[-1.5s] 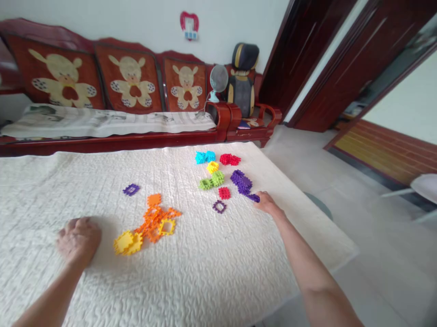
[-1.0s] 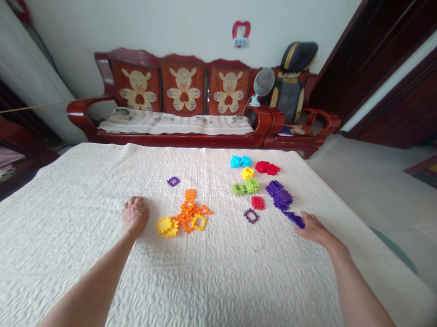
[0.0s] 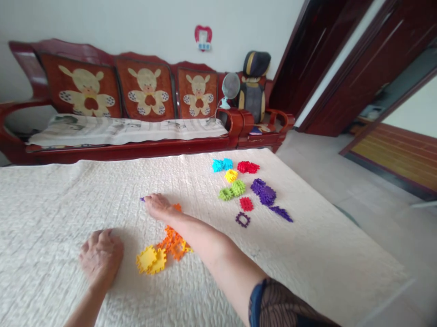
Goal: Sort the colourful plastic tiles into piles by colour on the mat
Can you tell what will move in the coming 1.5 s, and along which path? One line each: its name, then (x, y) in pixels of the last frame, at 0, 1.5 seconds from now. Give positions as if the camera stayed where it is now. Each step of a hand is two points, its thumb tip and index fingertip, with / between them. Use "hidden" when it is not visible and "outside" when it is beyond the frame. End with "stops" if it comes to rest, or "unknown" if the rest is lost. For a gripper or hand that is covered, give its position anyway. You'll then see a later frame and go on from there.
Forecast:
small purple square tile: (144, 199) (232, 227)
left hand: (113, 234)/(113, 230) (126, 242)/(125, 243)
right hand: (150, 203)/(148, 203) (235, 232)/(231, 231)

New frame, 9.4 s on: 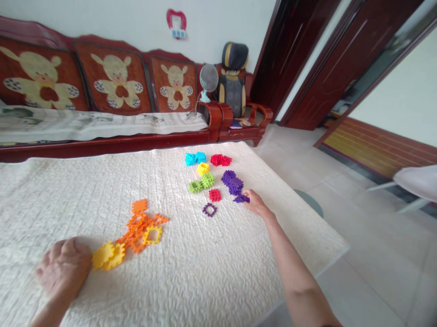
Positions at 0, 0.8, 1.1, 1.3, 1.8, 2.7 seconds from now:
purple hollow square frame tile: (210, 210) (211, 207) (214, 209) (213, 210) (224, 210) (244, 208)
left hand: (79, 241)/(80, 244) (76, 249)/(80, 243) stops
right hand: (246, 202)/(241, 196) (209, 215)/(213, 206) (212, 217)/(214, 206) (210, 218)/(215, 206) (220, 215)/(224, 205) (241, 211)/(248, 203)

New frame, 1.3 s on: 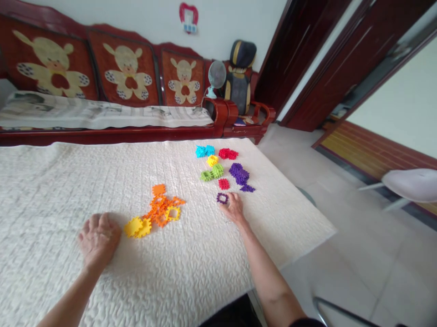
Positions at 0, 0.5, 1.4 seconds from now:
purple hollow square frame tile: (222, 198) (232, 198) (249, 197)
right hand: (220, 204)/(224, 194) (230, 201)/(233, 193) (248, 199)/(254, 193)

